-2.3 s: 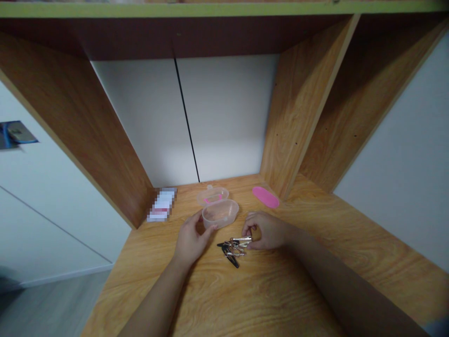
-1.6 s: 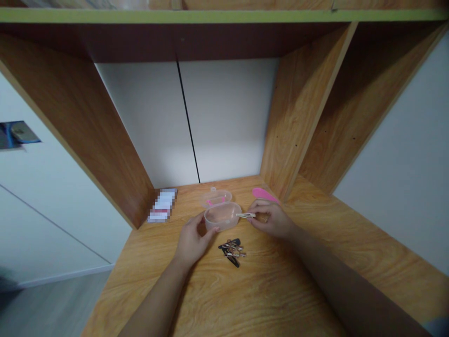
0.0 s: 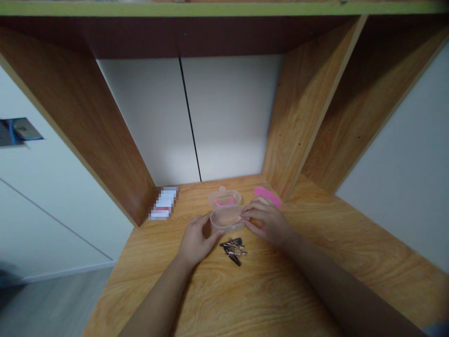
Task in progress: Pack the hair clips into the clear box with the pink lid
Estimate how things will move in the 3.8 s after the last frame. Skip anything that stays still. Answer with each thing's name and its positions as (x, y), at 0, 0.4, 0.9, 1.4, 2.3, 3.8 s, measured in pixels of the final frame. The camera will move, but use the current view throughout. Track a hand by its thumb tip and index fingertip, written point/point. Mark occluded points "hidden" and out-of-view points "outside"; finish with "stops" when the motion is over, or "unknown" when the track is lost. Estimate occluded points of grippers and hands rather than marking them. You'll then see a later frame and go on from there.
bunch of rose-gold hair clips: (236, 249) (234, 250) (236, 250) (236, 250) (237, 241) (238, 226)
right hand: (244, 222)/(241, 221) (238, 251)/(235, 249) (241, 250)/(238, 247) (246, 258)/(241, 251) (240, 247)/(236, 244) (241, 221)/(239, 220)

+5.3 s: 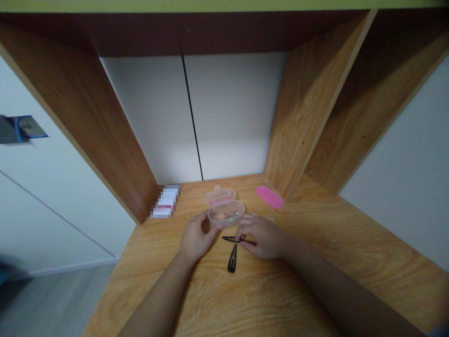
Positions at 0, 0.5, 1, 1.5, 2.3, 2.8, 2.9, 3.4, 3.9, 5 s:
clear oval box with hinged lid: (225, 210) (225, 210) (225, 210) (224, 209) (225, 210) (225, 210) (225, 210) (225, 210) (229, 213) (233, 218)
black snap hair clip: (232, 259) (233, 262) (235, 259) (234, 262) (235, 236) (233, 242) (232, 242) (231, 245) (233, 212) (235, 226)
black snap hair clip: (232, 239) (232, 239) (232, 239) (232, 239) (232, 239) (232, 240) (233, 240) (232, 243) (233, 211) (236, 225)
left hand: (220, 225)/(216, 210) (220, 226)/(216, 210) (219, 226)/(216, 210) (220, 226)/(215, 211) (220, 225)/(217, 211) (220, 225)/(217, 211) (220, 225)/(218, 211) (220, 225)/(217, 211) (222, 230)/(219, 213) (225, 236)/(221, 220)
right hand: (245, 242)/(238, 244) (242, 266)/(232, 270) (242, 272)/(242, 253) (245, 261)/(242, 254) (245, 233)/(246, 237) (241, 238)/(242, 235) (240, 241)/(242, 234) (242, 241)/(243, 241) (243, 212)/(244, 214) (254, 201)/(251, 204)

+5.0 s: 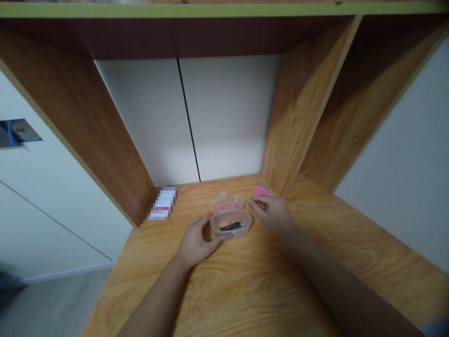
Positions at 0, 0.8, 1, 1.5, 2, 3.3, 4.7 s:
pink oval insert tray: (262, 192) (266, 195) (265, 196) (232, 213) (229, 220) stops
right hand: (250, 201)/(248, 204) (266, 202)/(269, 199) (265, 200)/(266, 193) (244, 226)/(234, 213) (240, 229)/(228, 222) (263, 200)/(254, 197) (267, 216)/(266, 217)

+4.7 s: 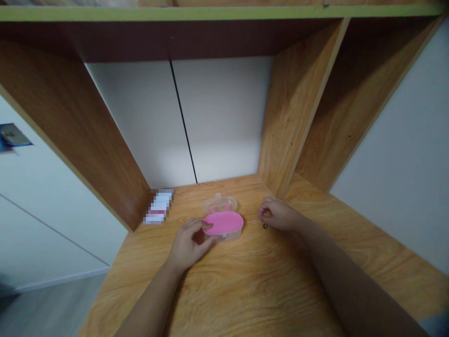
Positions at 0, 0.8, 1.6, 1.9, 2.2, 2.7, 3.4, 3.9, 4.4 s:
thin silver ring: (257, 221) (254, 217) (240, 214) (234, 219) (233, 220) (232, 219) (232, 219) (232, 219) hidden
small silver ring: (264, 221) (264, 221) (264, 221) (264, 221) (264, 221) (264, 221) (265, 222) (249, 217) (233, 223)
left hand: (215, 238)/(212, 228) (214, 237)/(212, 229) (214, 237)/(210, 220) stops
right hand: (263, 217)/(262, 218) (257, 219)/(257, 220) (240, 214)/(240, 216) (236, 218)/(236, 221) (243, 207)/(242, 212) (262, 216)/(267, 219) (266, 221)/(270, 223) (247, 216)/(247, 216) (234, 223)/(232, 224)

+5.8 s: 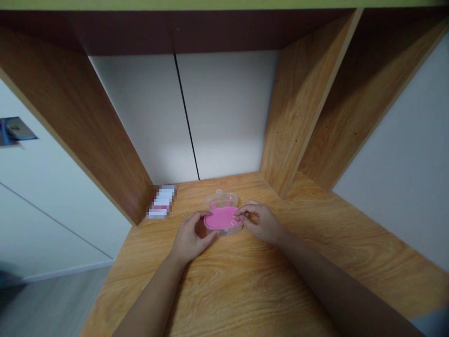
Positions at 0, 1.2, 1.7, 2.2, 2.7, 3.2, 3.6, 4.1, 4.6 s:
silver ring with stone: hidden (267, 213) (267, 213) (267, 213) (267, 213) (267, 212) (267, 212) (265, 209) (230, 208)
right hand: (242, 219)/(235, 218) (275, 230)/(274, 228) (274, 229)/(274, 229) (279, 225)/(279, 226) (275, 219)/(278, 221) (270, 212)/(272, 214) (270, 212)/(272, 213) (268, 212)/(270, 213) (234, 210)/(232, 211)

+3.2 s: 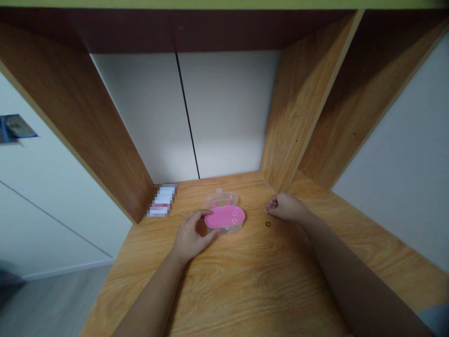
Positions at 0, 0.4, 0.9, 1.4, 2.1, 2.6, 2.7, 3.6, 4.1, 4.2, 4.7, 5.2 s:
silver ring with stone: (267, 211) (266, 211) (265, 208) (231, 207) (227, 212) (227, 212) (227, 212) (227, 212) (226, 212) (227, 211) (228, 212) hidden
small dark ring: (268, 224) (268, 224) (268, 224) (268, 224) (268, 224) (267, 225) (267, 225) (216, 216) (217, 216) (217, 216) (217, 216) hidden
left hand: (217, 230)/(212, 215) (216, 229)/(212, 215) (216, 230)/(212, 215) (217, 229)/(212, 214) (218, 230)/(212, 215) (216, 230)/(212, 214) (216, 230)/(212, 214) (218, 230)/(211, 211) (217, 230)/(210, 209) (218, 230)/(207, 206) (218, 230)/(202, 200) (219, 229)/(213, 206)
right hand: (270, 211)/(272, 213) (270, 211)/(272, 212) (268, 211)/(269, 212) (234, 209)/(232, 210) (256, 210)/(254, 212) (269, 226)/(269, 226) (268, 226)/(271, 227) (221, 212)/(225, 217) (238, 200)/(240, 189) (238, 203)/(238, 192) (249, 201)/(246, 189) (237, 214)/(238, 205)

